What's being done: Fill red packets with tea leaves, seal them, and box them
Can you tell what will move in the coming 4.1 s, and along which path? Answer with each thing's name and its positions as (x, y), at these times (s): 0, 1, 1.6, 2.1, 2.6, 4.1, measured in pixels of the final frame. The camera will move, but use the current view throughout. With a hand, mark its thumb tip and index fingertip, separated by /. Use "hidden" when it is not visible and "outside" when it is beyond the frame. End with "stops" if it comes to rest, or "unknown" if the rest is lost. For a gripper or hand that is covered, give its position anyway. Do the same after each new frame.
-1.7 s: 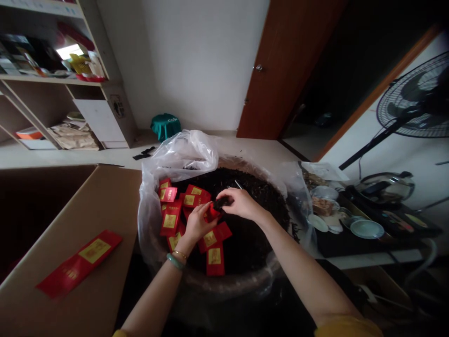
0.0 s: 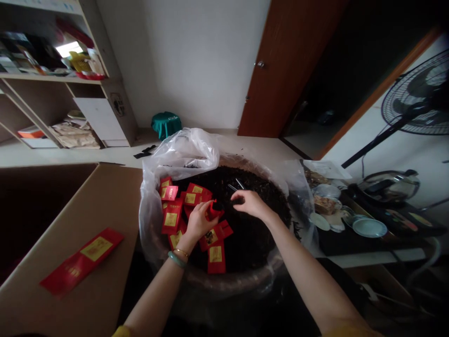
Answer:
red tea packet: (213, 211) (210, 209) (216, 207) (218, 205) (224, 198) (213, 223)
left hand: (216, 215)/(214, 201) (216, 214)/(211, 200) (224, 219)/(218, 211) (222, 221)/(217, 216) (221, 218)/(207, 193) (215, 208)/(213, 209)
right hand: (235, 207)/(230, 202) (217, 206)/(217, 200) (219, 205)/(222, 205) (227, 194)/(230, 201) (229, 203)/(235, 204) (219, 213)/(222, 218)

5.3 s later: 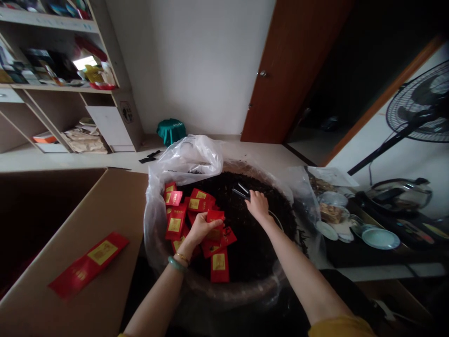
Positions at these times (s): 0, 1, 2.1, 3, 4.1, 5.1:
red tea packet: (215, 223) (215, 227) (213, 224) (215, 220) (180, 199) (182, 218)
black handheld heat sealer: (243, 193) (224, 215) (240, 202) (244, 210) stops
bunch of red tea packets: (199, 202) (199, 202) (199, 202) (199, 202) (194, 210) (196, 207)
left hand: (224, 220)/(221, 218) (224, 224)/(222, 218) (221, 216)/(217, 217) (209, 210)/(209, 220) (178, 207)/(180, 193) (197, 231)/(191, 213)
right hand: (247, 199)/(249, 191) (228, 221)/(223, 212) (245, 210)/(243, 200) (215, 214)/(213, 211) (192, 218)/(190, 192) (197, 211)/(200, 202)

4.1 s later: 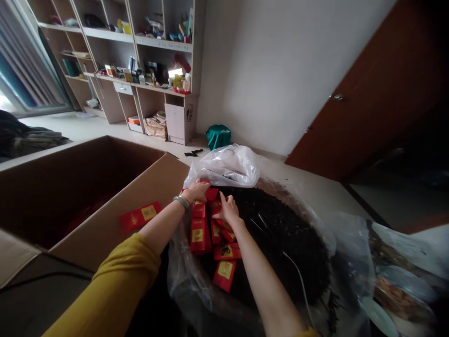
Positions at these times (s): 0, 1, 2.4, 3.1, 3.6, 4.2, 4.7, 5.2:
red tea packet: (210, 195) (208, 211) (145, 202) (169, 211) (170, 213) (167, 208) (172, 211) (156, 218)
long flat red packet: (140, 217) (140, 217) (140, 217) (156, 257) (156, 257) (157, 252) (165, 258) (140, 264)
red packet with gold label: (224, 273) (224, 273) (200, 263) (222, 276) stops
bunch of red tea packets: (217, 210) (221, 207) (209, 231) (213, 212) (218, 213) (199, 197) (209, 212) (169, 233)
left hand: (205, 201)/(211, 190) (217, 227)/(216, 210) (152, 208)/(144, 193) (167, 231)/(172, 213) (165, 223)/(172, 214) (159, 218)/(166, 212) (163, 221)/(167, 214) (147, 217)/(152, 214)
right hand: (214, 216)/(220, 192) (221, 211)/(226, 205) (200, 272)/(206, 266) (209, 222)/(218, 219) (213, 204)/(214, 205) (194, 196)/(199, 194) (204, 209)/(208, 206) (166, 228)/(174, 220)

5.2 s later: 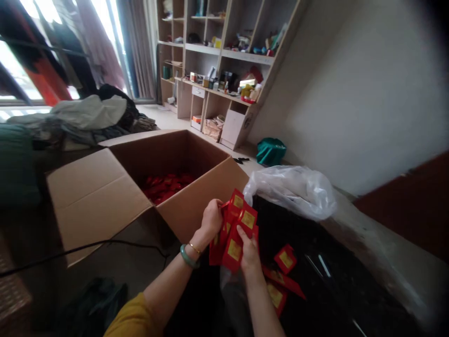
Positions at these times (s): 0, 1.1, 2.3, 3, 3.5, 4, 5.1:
red packet with gold label: (275, 299) (275, 299) (275, 299) (275, 299) (273, 298) (292, 285) (315, 273)
red packet with gold label: (249, 244) (249, 244) (257, 231) (255, 235) (253, 238) stops
small red tea packet: (286, 258) (286, 258) (285, 247) (277, 239) hidden hidden hidden
left hand: (218, 207)/(223, 206) (226, 206)/(233, 200) (263, 246)/(265, 226) (270, 231)/(276, 232) (242, 218)/(242, 203) (285, 260)/(286, 258) (289, 264)/(291, 264)
right hand: (237, 225)/(239, 220) (259, 198)/(256, 195) (288, 256)/(299, 249) unknown

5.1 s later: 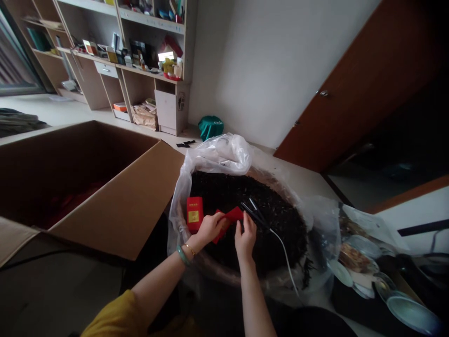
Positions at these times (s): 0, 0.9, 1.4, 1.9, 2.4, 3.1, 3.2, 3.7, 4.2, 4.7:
red packet with gold label: (234, 216) (234, 224) (237, 228) (246, 221) (246, 221) (238, 226) (237, 224) (233, 213) (229, 209) (229, 209)
red packet with gold label: (218, 232) (218, 232) (218, 232) (218, 226) (205, 206) (204, 200) stops
left hand: (224, 219)/(226, 218) (225, 221)/(226, 224) (227, 221)/(228, 222) (219, 215)/(220, 213) (206, 206)/(209, 192) (229, 227)/(240, 216) (228, 227)/(237, 215) (228, 217)/(232, 206) (228, 214)/(228, 202) (227, 214)/(228, 203)
right hand: (239, 221)/(242, 210) (236, 226)/(235, 233) (236, 227)/(234, 225) (253, 223)/(246, 221) (254, 224)/(245, 220) (243, 218)/(230, 218) (243, 215)/(228, 217) (261, 207)/(237, 211) (223, 258)/(223, 223) (237, 232)/(235, 219)

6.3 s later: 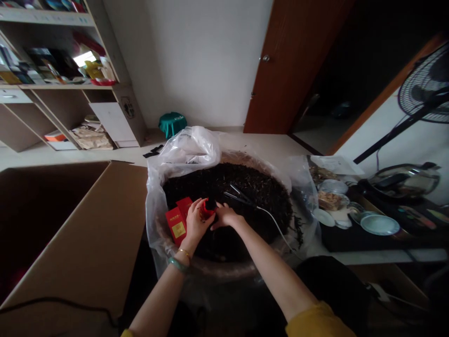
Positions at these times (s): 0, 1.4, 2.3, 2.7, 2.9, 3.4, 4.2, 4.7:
red packet with gold label: (207, 209) (208, 210) (208, 213) (211, 214) (212, 216) (211, 217) (219, 208) (219, 210)
left hand: (212, 213)/(206, 199) (212, 217)/(208, 202) (215, 216)/(209, 205) (215, 222)/(212, 205) (208, 211)/(210, 205) (202, 214)/(211, 209) (221, 218)/(220, 203) (226, 218)/(223, 210)
right hand: (213, 231)/(209, 209) (214, 215)/(213, 211) (230, 199)/(225, 198) (217, 218)/(216, 216) (218, 217)/(213, 212) (216, 224)/(217, 222) (223, 211)/(225, 212) (223, 200)/(224, 208)

